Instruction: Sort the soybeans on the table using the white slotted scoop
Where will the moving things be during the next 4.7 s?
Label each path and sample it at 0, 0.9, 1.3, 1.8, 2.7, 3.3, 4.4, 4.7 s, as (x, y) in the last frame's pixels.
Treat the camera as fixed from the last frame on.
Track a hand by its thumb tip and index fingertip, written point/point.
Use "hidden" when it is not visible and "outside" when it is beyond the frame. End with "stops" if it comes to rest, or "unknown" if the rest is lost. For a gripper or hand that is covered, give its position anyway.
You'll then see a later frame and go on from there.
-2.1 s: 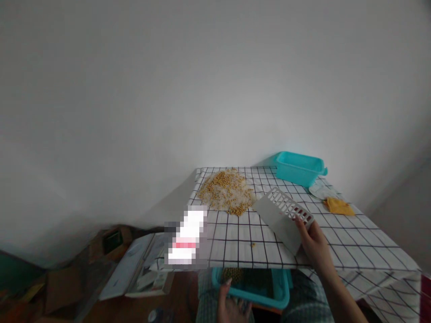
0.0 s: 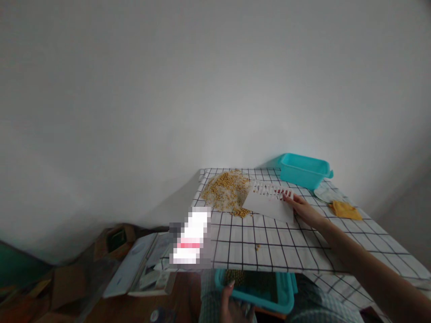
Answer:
white slotted scoop: (269, 201) (269, 204) (269, 206) (267, 208) (262, 234) (268, 231) (257, 199) (256, 201)
teal plastic bin with beans: (255, 290) (254, 290) (254, 290) (251, 289) (241, 288) (243, 288) (248, 292) (248, 291)
right hand: (284, 197)/(279, 196) (282, 198)/(277, 198) (283, 199)/(277, 200) (283, 202)/(275, 202) (280, 225)/(270, 223) (287, 223)/(278, 220) (270, 193)/(264, 191) (270, 195)/(264, 194)

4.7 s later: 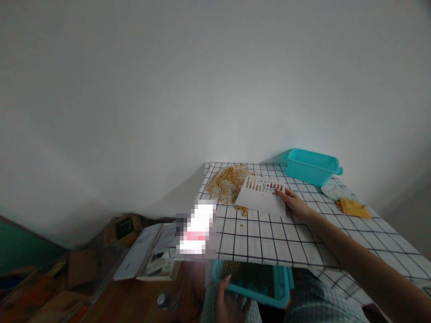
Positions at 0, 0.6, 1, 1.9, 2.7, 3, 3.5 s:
white slotted scoop: (262, 196) (275, 191) (275, 192) (270, 197) stops
right hand: (276, 190)/(270, 189) (290, 186)/(284, 184) (290, 188)/(283, 186) (284, 192)/(278, 190) (284, 192)/(279, 192) (283, 193)/(277, 193) (283, 194)/(277, 195)

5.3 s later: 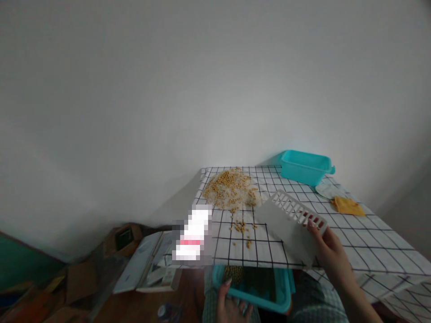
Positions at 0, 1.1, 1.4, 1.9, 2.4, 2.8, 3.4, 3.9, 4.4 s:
white slotted scoop: (290, 223) (268, 211) (261, 210) (259, 214) (260, 214) (254, 210) (250, 217) (255, 240) (252, 223)
teal plastic bin with beans: (253, 286) (251, 286) (250, 287) (243, 285) stops
left hand: (228, 279)/(233, 281) (226, 281)/(230, 283) (223, 281)/(228, 281) (219, 281)/(223, 280) (220, 280)/(225, 277) (221, 281)/(225, 279) stops
right hand: (310, 224)/(304, 218) (286, 208)/(279, 203) (277, 204)/(270, 201) (275, 205)/(268, 204) (276, 205)/(269, 206) (268, 201)/(262, 203) (265, 206)/(258, 209) (270, 228)/(264, 233) (268, 215)/(260, 215)

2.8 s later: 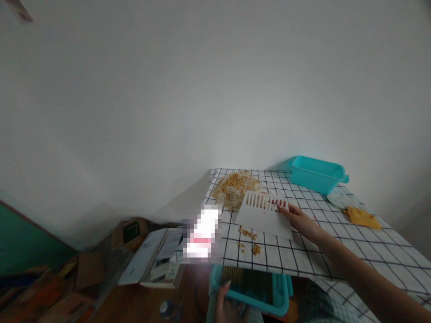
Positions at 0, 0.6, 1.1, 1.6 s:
white slotted scoop: (265, 214) (261, 220) (266, 243) (263, 226)
right hand: (280, 206)/(272, 206) (277, 210)/(269, 213) (282, 233)/(275, 237) (281, 219)/(272, 218)

